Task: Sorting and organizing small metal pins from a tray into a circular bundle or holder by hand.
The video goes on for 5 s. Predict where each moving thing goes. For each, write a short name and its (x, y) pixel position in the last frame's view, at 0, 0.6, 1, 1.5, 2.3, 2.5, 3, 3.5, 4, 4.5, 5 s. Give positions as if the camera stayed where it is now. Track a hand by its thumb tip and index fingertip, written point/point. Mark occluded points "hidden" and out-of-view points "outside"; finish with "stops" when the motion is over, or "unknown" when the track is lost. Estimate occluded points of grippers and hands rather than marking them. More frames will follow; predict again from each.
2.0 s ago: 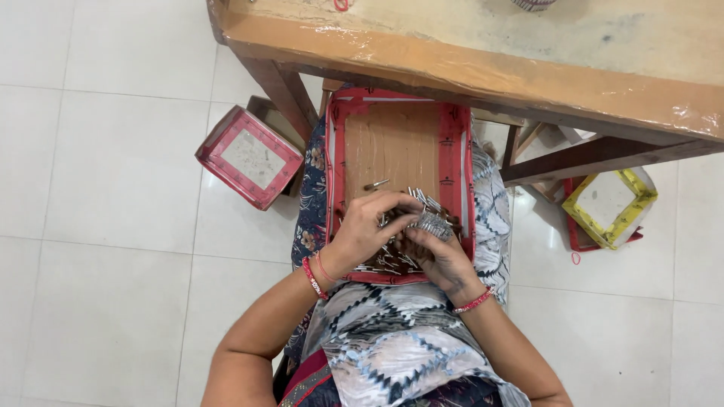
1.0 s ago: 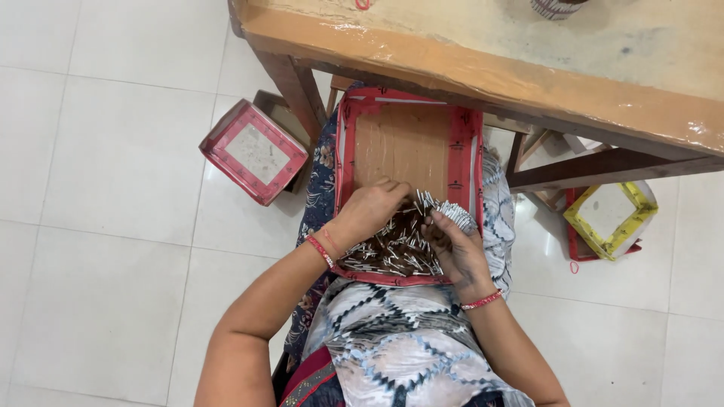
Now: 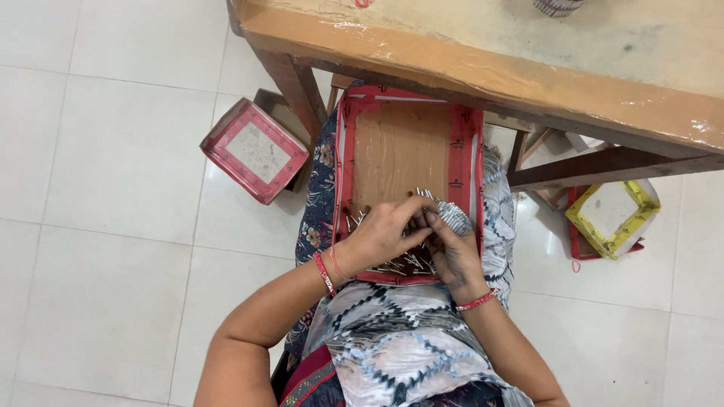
bundle of metal pins with brown bristles: (449, 220) (460, 218) (444, 238) (450, 246) (468, 233) (457, 224) (466, 222) (454, 221) (454, 244) (484, 218) (499, 225)
left hand: (424, 224)/(426, 206) (437, 238)/(444, 197) (434, 272)/(464, 216) (436, 241)/(447, 219) (450, 219)/(457, 204) (441, 248)/(457, 239) (427, 208)/(426, 192) (425, 220)/(429, 205) (437, 265)/(465, 227) (443, 211)/(448, 197) (442, 208)/(449, 199)
right hand: (436, 216)/(434, 207) (445, 216)/(443, 203) (428, 243)/(425, 224) (436, 256)/(431, 240) (472, 226)/(461, 220) (455, 221)/(443, 219) (455, 216)/(450, 209) (447, 220)/(441, 213) (431, 246)/(429, 228) (473, 215)/(470, 208) (488, 218)/(484, 214)

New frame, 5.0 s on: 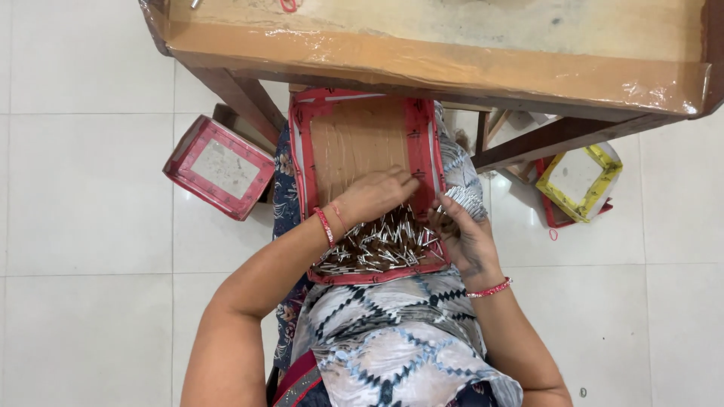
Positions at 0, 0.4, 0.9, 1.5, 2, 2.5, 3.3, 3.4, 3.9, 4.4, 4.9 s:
bundle of metal pins with brown bristles: (460, 208) (426, 208) (426, 208) (423, 224) (454, 222) (422, 213) (429, 215) (425, 216) (452, 208) (473, 198) (464, 207)
left hand: (404, 198)/(411, 188) (397, 231)/(413, 218) (401, 205)/(401, 193) (408, 253)/(439, 201) (371, 200)/(378, 186) (394, 219)/(400, 205) (382, 200)/(384, 189) (394, 213)/(400, 200) (381, 197)/(383, 187) (404, 207)/(416, 191) (391, 206)/(394, 196)
right hand: (448, 203)/(445, 199) (420, 204)/(415, 202) (409, 215)/(409, 198) (404, 223)/(404, 200) (431, 233)/(430, 218) (420, 210)/(410, 207) (418, 215)/(416, 208) (421, 214)/(416, 209) (430, 210)/(434, 198) (448, 201)/(452, 189) (444, 209)/(449, 197)

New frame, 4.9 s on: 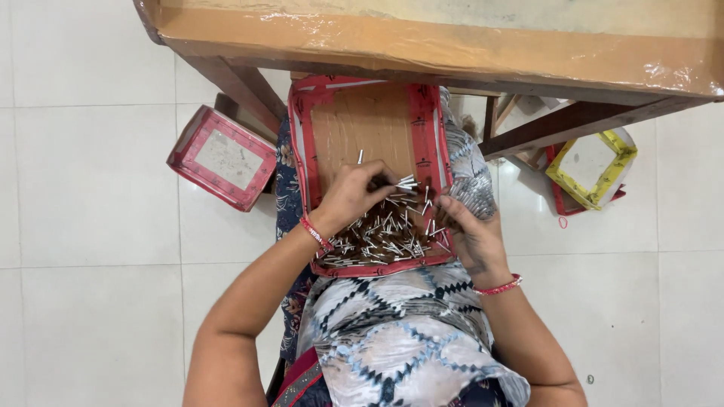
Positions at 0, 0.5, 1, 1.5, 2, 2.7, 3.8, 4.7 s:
bundle of metal pins with brown bristles: (469, 200) (429, 200) (427, 203) (418, 207) (422, 201) (427, 193) (442, 194) (463, 193)
left hand: (394, 200)/(397, 189) (395, 209)/(390, 187) (398, 203)/(414, 175) (411, 245)/(417, 185) (407, 269)/(433, 234) (381, 194)/(376, 178) (399, 201)/(404, 180) (407, 183)/(415, 170)
right hand: (449, 202)/(454, 190) (408, 204)/(412, 188) (401, 216)/(410, 192) (409, 214)/(403, 197) (400, 246)/(396, 220) (410, 196)/(408, 190) (433, 193)/(425, 191) (446, 195)/(445, 184)

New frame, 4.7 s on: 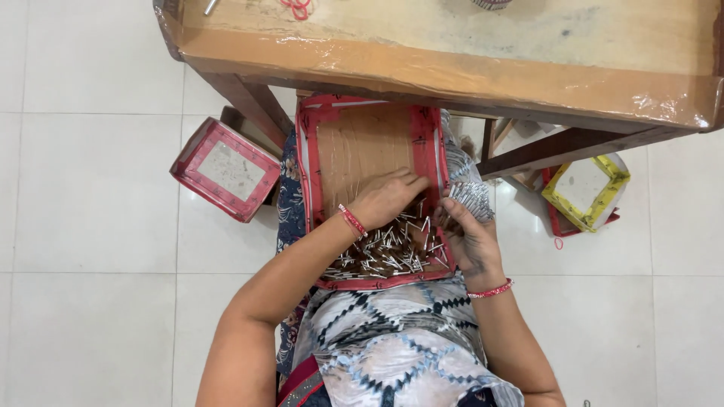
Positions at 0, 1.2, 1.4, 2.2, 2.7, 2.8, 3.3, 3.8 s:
bundle of metal pins with brown bristles: (467, 203) (462, 199) (453, 206) (461, 210) (430, 203) (433, 202) (430, 205) (425, 204)
left hand: (412, 193)/(421, 180) (417, 209)/(422, 184) (415, 199)/(423, 182) (373, 224)/(380, 216) (401, 218)/(397, 205) (397, 221)/(395, 205) (396, 210)/(404, 189) (400, 226)/(408, 213)
right hand: (450, 205)/(450, 195) (443, 199)/(444, 188) (445, 202)/(442, 193) (448, 213)/(445, 203) (411, 207)/(415, 194) (414, 205)/(418, 193) (409, 217)/(409, 199) (417, 211)/(412, 201)

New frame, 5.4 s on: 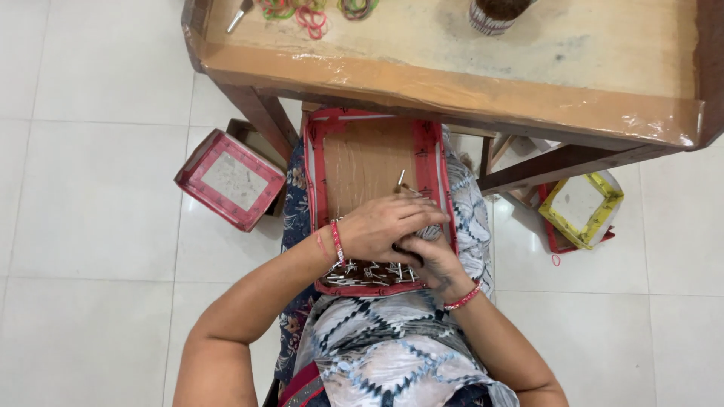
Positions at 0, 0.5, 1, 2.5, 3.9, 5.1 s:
bundle of metal pins with brown bristles: (427, 234) (434, 228) (442, 222) (428, 224) (416, 222) (422, 220)
left hand: (416, 262)/(447, 209) (420, 255)/(445, 222) (370, 229)/(367, 214) (397, 225)/(396, 212) (391, 230)/(400, 216) (396, 219)/(400, 208)
right hand: (404, 235)/(402, 208) (414, 230)/(416, 206) (427, 230)/(423, 223) (411, 226)/(413, 213) (410, 232)/(401, 217) (411, 232)/(409, 213)

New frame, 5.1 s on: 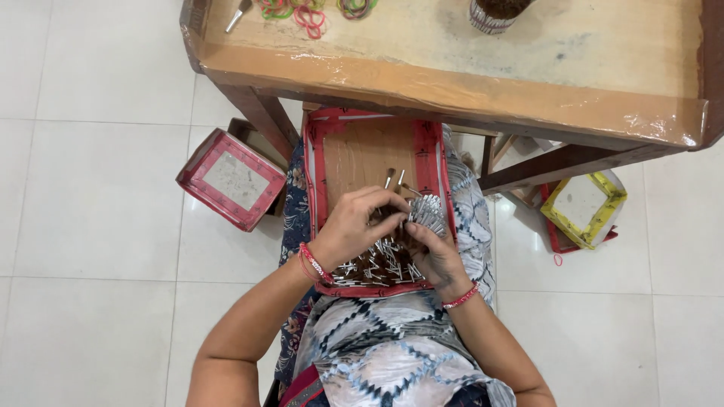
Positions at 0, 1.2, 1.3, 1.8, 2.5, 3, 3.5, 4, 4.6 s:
bundle of metal pins with brown bristles: (425, 216) (426, 232) (443, 228) (449, 207) (468, 210) (467, 204) (483, 211) (458, 212) (454, 219)
left hand: (398, 215)/(402, 203) (398, 192)/(403, 177) (386, 179)/(393, 164) (412, 213)/(417, 194) (411, 188)/(408, 177) (441, 213)/(449, 187) (409, 223)/(419, 218) (425, 221)/(432, 193) (412, 214)/(416, 199)
right hand: (414, 228)/(412, 209) (411, 247)/(408, 228) (420, 238)/(422, 223) (427, 209)/(435, 198) (447, 209)/(457, 197) (453, 203)/(455, 191) (464, 213)/(471, 202) (435, 212)/(444, 197) (447, 218)/(447, 209)

